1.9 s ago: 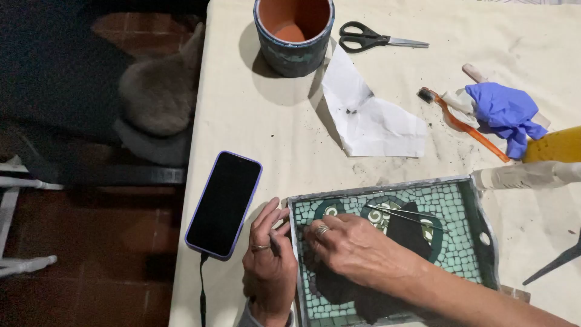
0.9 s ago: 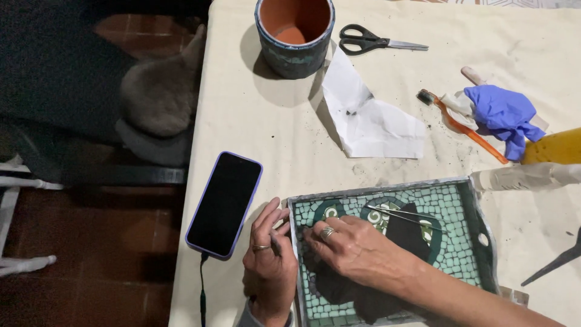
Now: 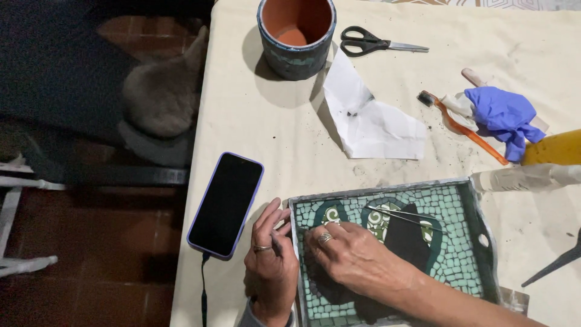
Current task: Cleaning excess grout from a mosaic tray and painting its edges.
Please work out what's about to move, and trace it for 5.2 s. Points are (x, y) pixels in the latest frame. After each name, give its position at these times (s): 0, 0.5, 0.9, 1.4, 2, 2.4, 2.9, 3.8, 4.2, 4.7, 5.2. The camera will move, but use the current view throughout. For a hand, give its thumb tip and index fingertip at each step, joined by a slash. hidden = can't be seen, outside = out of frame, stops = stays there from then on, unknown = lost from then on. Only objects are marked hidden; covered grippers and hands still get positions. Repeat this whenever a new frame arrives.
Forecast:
left hand: (286, 232)/(275, 210) (284, 233)/(274, 210) (288, 248)/(287, 223) (306, 244)/(295, 220) (332, 260)/(305, 238) (332, 261)/(304, 242) stops
right hand: (321, 253)/(315, 241) (326, 254)/(314, 239) (325, 252)/(313, 238) (327, 254)/(314, 239) (332, 236)/(322, 216) (322, 235)/(324, 229) (318, 231)/(318, 225) (319, 234)/(324, 228) (323, 226)/(330, 222) (316, 227)/(329, 221) (320, 226)/(334, 221)

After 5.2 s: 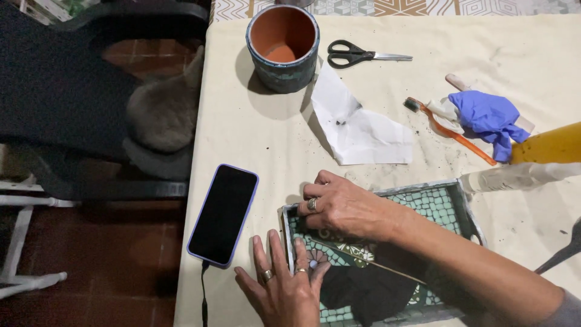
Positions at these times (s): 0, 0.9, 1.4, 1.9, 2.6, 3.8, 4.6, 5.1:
left hand: (330, 272)/(303, 248) (331, 267)/(304, 246) (328, 267)/(304, 246) (325, 267)/(304, 251) (338, 261)/(297, 240) stops
right hand: (312, 233)/(326, 227) (306, 230)/(312, 226) (308, 230)/(317, 227) (308, 230)/(319, 226) (310, 236)/(319, 229) (307, 225)/(301, 220) (300, 225)/(299, 221) (302, 231)/(299, 225)

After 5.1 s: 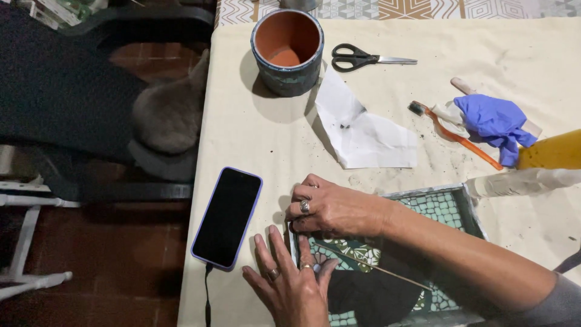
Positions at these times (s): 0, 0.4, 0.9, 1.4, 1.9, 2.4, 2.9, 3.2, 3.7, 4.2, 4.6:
flat metal scraping blade: hidden hidden hidden hidden hidden hidden (326, 228) (320, 239) (309, 242) stops
left hand: (339, 266)/(304, 243) (337, 266)/(306, 243) (338, 267)/(306, 244) (338, 266)/(311, 247) (335, 274)/(312, 252) (346, 271)/(302, 245) (342, 270)/(302, 248) (298, 266)/(293, 252) (297, 259)/(288, 233) (296, 262)/(279, 229) (295, 262)/(277, 230)
right hand: (305, 235)/(302, 229) (306, 229)/(301, 222) (312, 232)/(306, 224) (313, 236)/(317, 230) (322, 248)/(323, 239) (341, 244)/(324, 226) (343, 240)/(329, 228) (334, 262)/(329, 238) (324, 268)/(316, 247) (324, 275)/(315, 251) (324, 279)/(314, 255)

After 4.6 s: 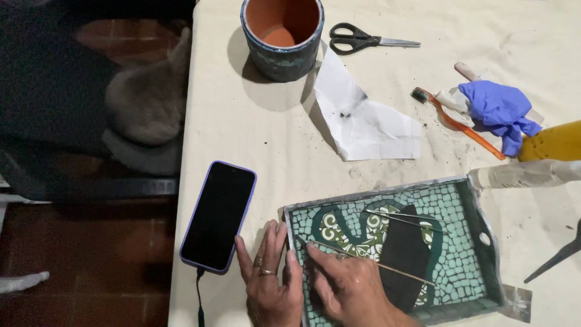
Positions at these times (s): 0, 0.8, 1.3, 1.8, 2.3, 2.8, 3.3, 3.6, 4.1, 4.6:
left hand: (290, 258)/(272, 226) (291, 258)/(275, 227) (290, 258)/(273, 227) (289, 257)/(273, 226) (288, 258)/(271, 228) (289, 258)/(271, 226) (289, 256)/(271, 226) (300, 258)/(296, 244) (301, 240)/(300, 229) (299, 229)/(298, 228)
right hand: (322, 276)/(311, 251) (324, 273)/(311, 251) (322, 270)/(312, 248) (323, 274)/(311, 254) (322, 272)/(310, 253) (317, 278)/(311, 248) (320, 273)/(314, 245) (320, 273)/(314, 242) (322, 268)/(312, 236) (334, 260)/(328, 237)

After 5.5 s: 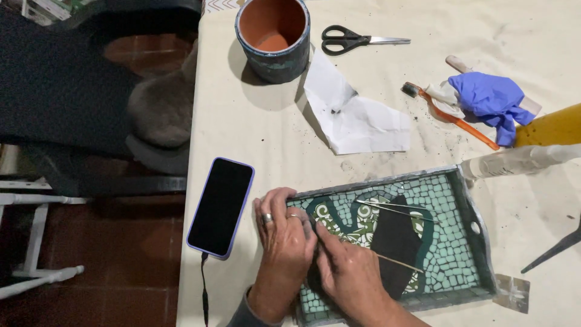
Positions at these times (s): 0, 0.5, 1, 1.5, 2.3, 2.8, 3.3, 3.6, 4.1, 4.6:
flat metal scraping blade: hidden (321, 218) (350, 206) (362, 208) stops
metal tweezers: (390, 208) (390, 208) (390, 208) (373, 207) (356, 258) (322, 231) (313, 222) hidden hidden hidden
left hand: (312, 227)/(307, 224) (280, 223)/(279, 217) (280, 218)/(270, 210) (270, 218)/(266, 209) (323, 247)/(326, 233) (269, 245)/(266, 218) (274, 234)/(263, 212) stops
right hand: (324, 252)/(319, 226) (331, 242)/(331, 219) (396, 220)/(386, 200) (392, 217)/(383, 201) (369, 269)/(379, 267) (349, 250)/(333, 224) (335, 237)/(325, 211) (340, 219)/(320, 201) (330, 227)/(325, 215) (311, 229)/(314, 223)

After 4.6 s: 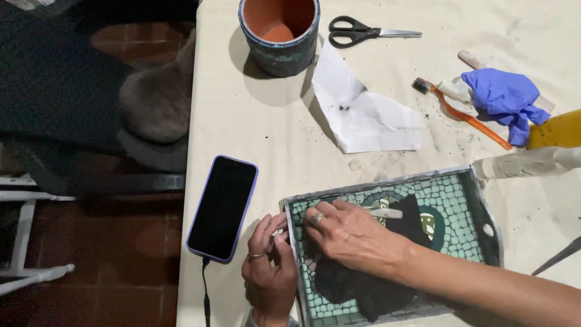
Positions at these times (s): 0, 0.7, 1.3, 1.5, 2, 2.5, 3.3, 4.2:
metal tweezers: hidden hidden hidden hidden (416, 234) (396, 253) hidden hidden
left hand: (281, 239)/(266, 216) (284, 239)/(269, 218) (292, 241)/(269, 217) (297, 244)/(268, 217) (288, 242)/(272, 216) (331, 261)/(337, 250) (277, 231)/(270, 220) (282, 230)/(276, 217)
right hand: (315, 231)/(318, 224) (316, 227)/(313, 221) (316, 228)/(314, 222) (315, 227)/(315, 222) (338, 231)/(331, 217) (348, 262)/(339, 249) (326, 237)/(316, 216) (317, 235)/(310, 223)

